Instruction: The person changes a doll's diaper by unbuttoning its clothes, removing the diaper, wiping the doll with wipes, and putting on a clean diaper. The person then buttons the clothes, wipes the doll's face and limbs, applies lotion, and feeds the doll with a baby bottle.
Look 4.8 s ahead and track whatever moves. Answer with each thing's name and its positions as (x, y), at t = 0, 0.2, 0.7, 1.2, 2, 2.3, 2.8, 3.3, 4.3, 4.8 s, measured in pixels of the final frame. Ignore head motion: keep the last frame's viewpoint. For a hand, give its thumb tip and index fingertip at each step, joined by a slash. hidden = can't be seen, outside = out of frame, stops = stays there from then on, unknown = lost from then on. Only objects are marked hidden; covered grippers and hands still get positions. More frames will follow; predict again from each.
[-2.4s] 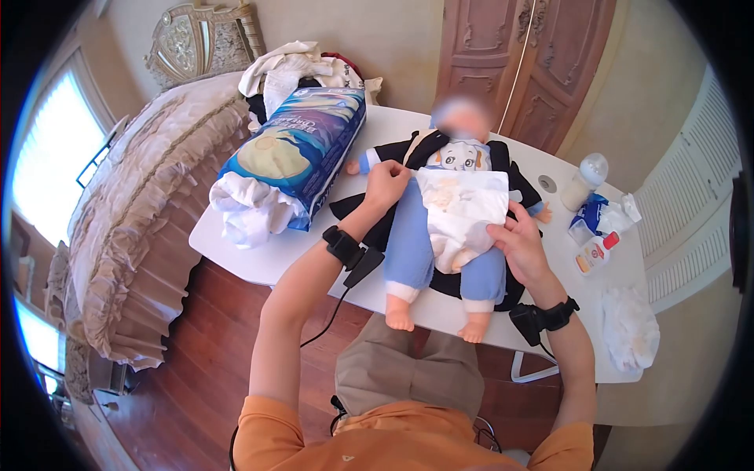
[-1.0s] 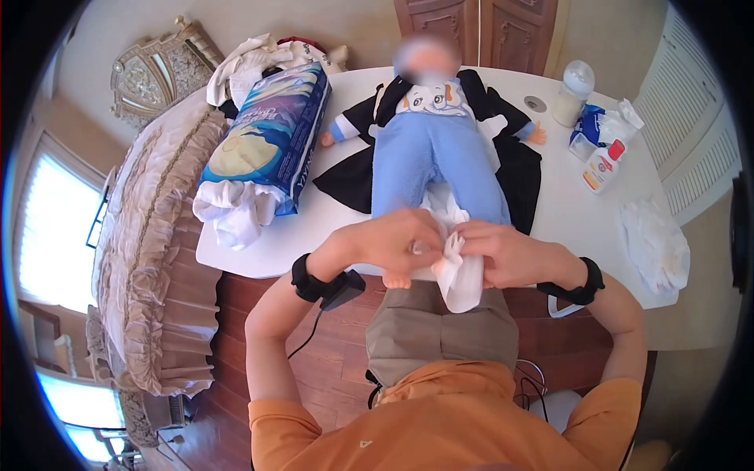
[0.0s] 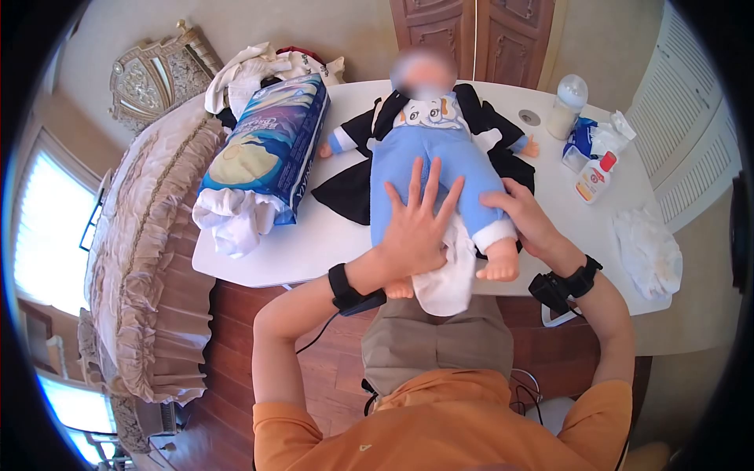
baby doll in blue outfit and black jacket: (429, 155) (428, 155) (428, 161) (421, 160) (404, 154) (400, 152) (398, 151) (415, 168) (411, 159) (411, 159)
white patterned diaper: (449, 271) (449, 271) (449, 271) (449, 271) (431, 226) (430, 214) (449, 216) (512, 219) (562, 216) (564, 218)
left hand: (447, 244)/(462, 180) (450, 242)/(452, 174) (484, 166)/(434, 164) (453, 181)/(420, 169) (392, 156)/(394, 163) (384, 145)/(390, 158) (386, 137)/(387, 150) (427, 180)/(395, 169) (511, 183)/(501, 173) (506, 203)/(508, 179)
right hand: (481, 200)/(482, 189) (467, 202)/(472, 193) (452, 215)/(463, 201) (492, 188)/(483, 193) (443, 183)/(437, 180) (456, 191)/(447, 187) (502, 204)/(491, 192) (561, 218)/(560, 202) (563, 200)/(563, 195) (559, 180)/(576, 162)

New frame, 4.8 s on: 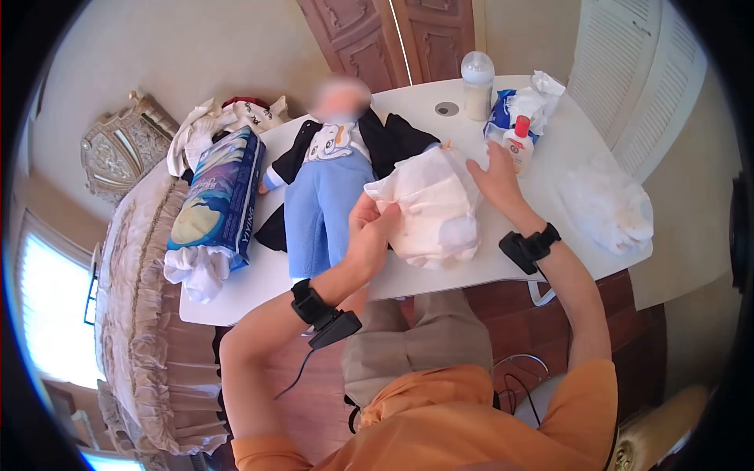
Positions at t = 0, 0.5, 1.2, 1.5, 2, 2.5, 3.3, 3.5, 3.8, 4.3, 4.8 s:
white patterned diaper: (430, 206) (419, 204) (439, 211) (445, 210) (457, 208) (477, 214) (479, 216) (471, 225) (467, 231) (499, 226) (597, 199)
left hand: (397, 205)/(396, 182) (393, 186)/(395, 172) (410, 187)/(417, 181) (421, 173)/(425, 177) (404, 195)/(406, 176) (425, 184)/(418, 177) (457, 170)/(469, 187) (450, 192)/(453, 193) (432, 191)/(431, 197) (474, 204)/(473, 202) (579, 174)/(564, 174)
right hand: (472, 163)/(488, 138) (447, 200)/(434, 182) (451, 194)/(444, 181) (457, 152)/(444, 166) (475, 163)/(466, 169) (491, 169)/(484, 179) (485, 167)/(476, 171) (471, 174)/(474, 165) (470, 185)/(472, 193) (502, 186)/(496, 181) (595, 180)/(600, 148)

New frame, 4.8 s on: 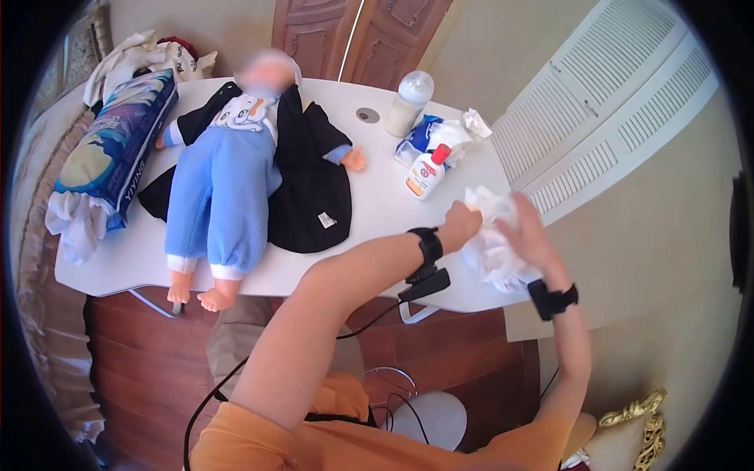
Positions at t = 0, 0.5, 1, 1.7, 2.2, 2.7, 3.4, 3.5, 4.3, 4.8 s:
white patterned diaper: (495, 239) (495, 237) (473, 237) stops
white wipe: (451, 135) (451, 135) (451, 135) (454, 140) (456, 140) (452, 139) (474, 139) (476, 138) (542, 132) (446, 128)
left hand: (482, 213)/(466, 208) (463, 229)/(452, 211) (454, 130)/(468, 131) (447, 131)/(453, 126) (447, 138)/(449, 126) (443, 133)/(442, 121) (441, 135)/(442, 130) (439, 134)/(441, 129) (468, 128)/(453, 119) (420, 129)/(423, 115)
right hand: (499, 222)/(512, 195) (491, 180)/(497, 175) (472, 159)/(472, 161) (461, 137)/(466, 143) (464, 134)/(465, 138) (467, 152)/(469, 157) (501, 138)/(497, 141) (503, 135)/(500, 139) (573, 126)/(569, 125) (531, 105)/(508, 91)

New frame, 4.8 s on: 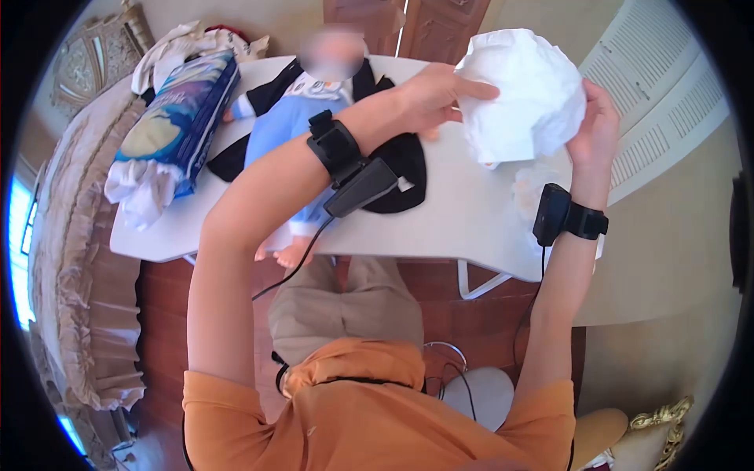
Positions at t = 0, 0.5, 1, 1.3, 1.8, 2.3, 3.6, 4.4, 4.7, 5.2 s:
baby doll in blue outfit and black jacket: (295, 120) (295, 120) (295, 120) (295, 120) (295, 120) (313, 128) (298, 129) (298, 122) (289, 113) (285, 117)
white wipe: (518, 97) (415, 138) (425, 124) (429, 113) (414, 125) (391, 127) (299, 91) (354, 110) (341, 125) (329, 116)
left hand: (498, 95)/(497, 85) (378, 114)/(396, 111) (407, 122)/(395, 115) (418, 108)/(408, 115) (374, 142)/(350, 92) (313, 90)/(284, 87) (304, 76)/(308, 96) (308, 98)/(300, 109) (293, 88)/(287, 101) (286, 91)/(286, 103)
right hand: (589, 79)/(568, 66) (470, 128)/(463, 112) (479, 112)/(457, 103) (430, 120)/(436, 120) (423, 127)/(424, 121) (391, 131)/(392, 127) (287, 115)/(307, 95) (338, 124)/(341, 117) (330, 148)/(354, 122) (324, 132)/(324, 117)

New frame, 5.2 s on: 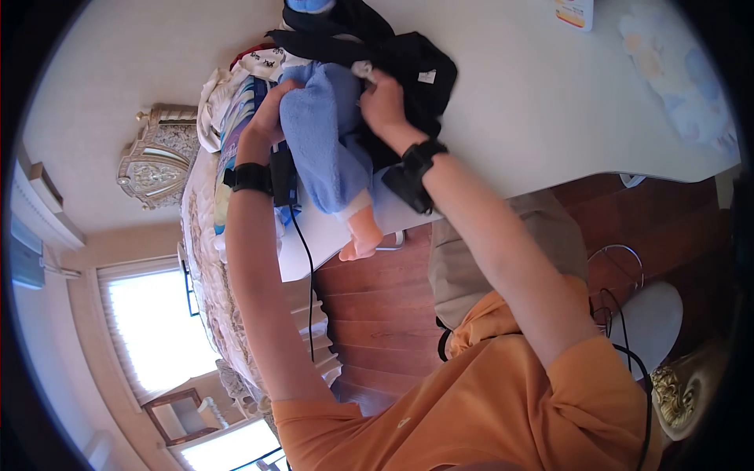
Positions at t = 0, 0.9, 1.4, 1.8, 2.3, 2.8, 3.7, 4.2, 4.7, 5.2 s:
baby doll in blue outfit and black jacket: (320, 104) (329, 100) (331, 101) (335, 96) (334, 95) (351, 94) (367, 87) (369, 88) (367, 85) (336, 109)
white wipe: (363, 71) (368, 111) (368, 74) (373, 106) (377, 75) (388, 102) hidden hidden hidden (345, 56)
left hand: (299, 83)/(312, 91) (312, 75)/(325, 86) (314, 72)/(327, 81) (318, 71)/(328, 80) (322, 75)/(330, 80) (332, 65)/(335, 81) (325, 93)/(342, 109) (329, 97)/(338, 108) (309, 105)/(313, 94) (349, 153)/(314, 109)
right hand: (373, 88)/(362, 73) (366, 132)/(364, 116) (380, 80)/(375, 59) (366, 126)/(365, 115) (377, 89)/(368, 77) (366, 108)/(363, 118) (367, 103)/(356, 89) (375, 102)/(376, 91) (405, 88)/(400, 82) (368, 66)/(333, 39)

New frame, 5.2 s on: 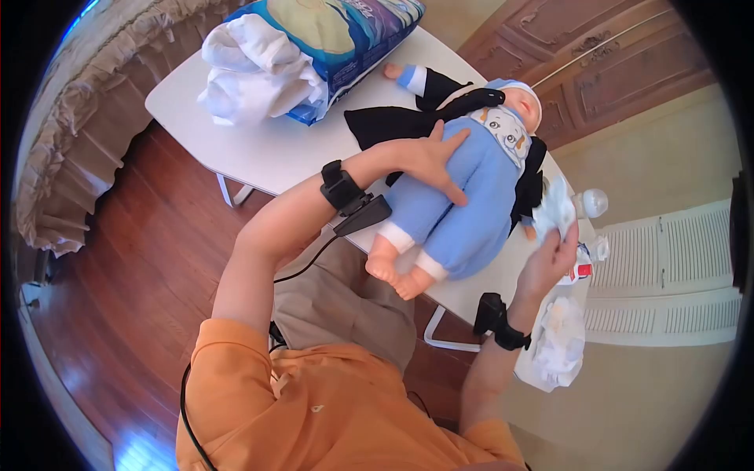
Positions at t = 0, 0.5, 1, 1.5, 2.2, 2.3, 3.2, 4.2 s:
baby doll in blue outfit and black jacket: (481, 171) (476, 167) (476, 169) (475, 164) (476, 164) (477, 164) (488, 177) (492, 181)
white wipe: (554, 211) (476, 213) (469, 196) (464, 208) (477, 190) (476, 191) (484, 231) (583, 362)
left hand: (461, 204)/(457, 131) (438, 204)/(463, 141) (441, 200)/(460, 141) (440, 199)/(460, 140) (441, 198)/(460, 141) (442, 198)/(460, 142) (456, 196)/(467, 147) (459, 177)/(459, 139)
right hand: (552, 232)/(565, 204) (488, 241)/(477, 213) (445, 229)/(448, 209) (486, 227)/(472, 214) (450, 223)/(456, 204) (446, 228)/(454, 203) (455, 265)/(456, 261) (582, 345)/(587, 336)

